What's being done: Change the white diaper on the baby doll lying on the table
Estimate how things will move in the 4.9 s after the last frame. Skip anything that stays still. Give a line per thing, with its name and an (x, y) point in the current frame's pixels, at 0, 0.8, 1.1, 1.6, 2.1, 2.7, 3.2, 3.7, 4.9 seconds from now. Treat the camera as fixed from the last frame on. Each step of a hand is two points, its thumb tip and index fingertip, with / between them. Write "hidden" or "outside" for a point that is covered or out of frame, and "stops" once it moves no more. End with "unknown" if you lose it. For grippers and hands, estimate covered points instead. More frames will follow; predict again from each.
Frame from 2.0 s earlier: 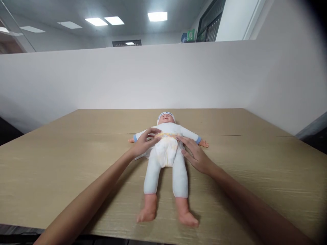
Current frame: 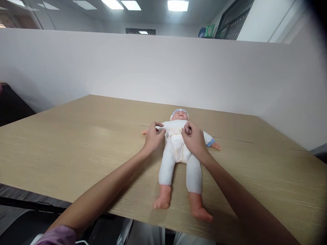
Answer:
left hand: (165, 130)/(164, 127) (179, 160)/(171, 163) (177, 158)/(173, 159) (177, 158)/(173, 157) (180, 157)/(171, 149) (177, 154)/(169, 147) (180, 154)/(177, 153) (180, 157)/(176, 156) (176, 148)/(172, 152)
right hand: (183, 130)/(190, 133) (184, 163)/(188, 168) (185, 165)/(184, 162) (184, 164)/(188, 162) (187, 163)/(190, 164) (191, 156)/(194, 156) (189, 157)/(190, 158) (187, 159)/(190, 165) (191, 156)/(192, 159)

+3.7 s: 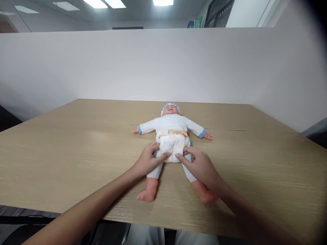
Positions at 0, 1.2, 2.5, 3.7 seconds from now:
baby doll in white outfit: (172, 139) (172, 139) (172, 139) outside
white diaper: (172, 146) (173, 146) (174, 146) outside
left hand: (171, 153)/(168, 153) (165, 145)/(163, 149) (161, 144)/(168, 129) outside
right hand: (178, 154)/(182, 160) (182, 151)/(184, 154) (190, 145)/(187, 129) outside

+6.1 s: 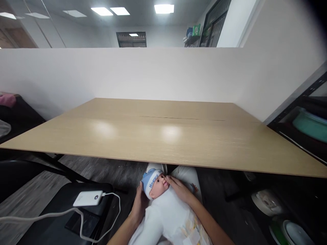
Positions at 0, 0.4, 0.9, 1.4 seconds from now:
left hand: (142, 182)/(151, 181) (146, 174)/(159, 174) (142, 178)/(156, 179) (149, 199)/(149, 207)

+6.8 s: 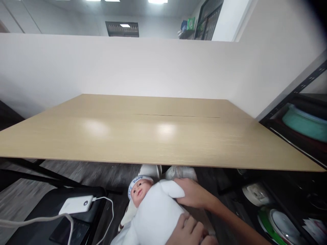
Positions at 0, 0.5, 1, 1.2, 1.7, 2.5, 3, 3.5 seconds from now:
baby doll in white outfit: (161, 219) (172, 222) (170, 168) (169, 164) (166, 143) (165, 115) stops
left hand: (210, 242)/(209, 242) (141, 217)/(136, 194) (146, 156)/(143, 152) (146, 154)/(140, 149) (145, 136)/(141, 133) (144, 113)/(142, 110) (143, 113)/(141, 110) (141, 113)/(139, 110)
right hand: (177, 198)/(173, 193) (187, 197)/(183, 184) (193, 151)/(194, 150) (193, 153)/(194, 150) (188, 137)/(190, 137) (183, 114)/(185, 111) (185, 115)/(185, 111) (187, 116)/(188, 110)

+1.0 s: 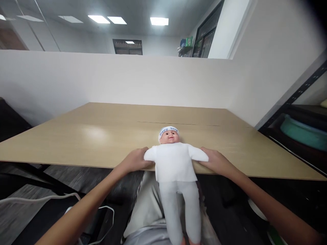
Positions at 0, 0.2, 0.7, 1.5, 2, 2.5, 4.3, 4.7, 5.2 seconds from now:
baby doll in white outfit: (175, 174) (175, 170) (170, 149) (168, 123) (168, 122) stops
white diaper: hidden hidden hidden hidden hidden hidden (181, 186) (173, 181) (171, 173)
left hand: (152, 162)/(149, 158) (151, 160)/(146, 155) (150, 143)/(145, 140) (148, 121)/(146, 118) (147, 121)/(145, 118) (145, 121)/(144, 118) (179, 204)/(176, 199) (170, 184)/(167, 185) unknown
right hand: (197, 157)/(197, 157) (197, 160)/(198, 157) (191, 144)/(192, 144) (185, 122)/(186, 120) (187, 123)/(187, 119) (189, 124)/(189, 118) (189, 198)/(184, 184) (183, 174)/(181, 173) (189, 169)/(188, 159)

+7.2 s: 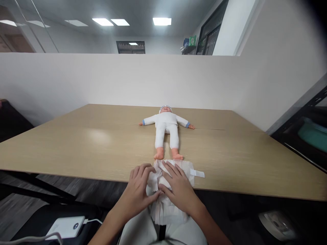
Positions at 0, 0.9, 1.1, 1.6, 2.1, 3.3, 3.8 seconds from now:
baby doll in white outfit: (166, 124) (166, 124) (166, 124) (166, 124) (166, 124) (164, 118) (165, 116)
white diaper: (170, 191) (170, 189) (170, 189) (170, 189) (168, 188) (168, 175) (167, 150)
left hand: (159, 189)/(155, 173) (151, 182)/(154, 180) (151, 182)/(151, 179) (155, 182)/(158, 180) (133, 170)/(132, 165) (173, 131)/(180, 127) (170, 113)/(173, 109)
right hand: (160, 185)/(157, 170) (160, 186)/(157, 171) (160, 184)/(158, 172) (160, 184)/(157, 168) (160, 184)/(157, 168) (161, 174)/(156, 158) (158, 137)/(156, 131)

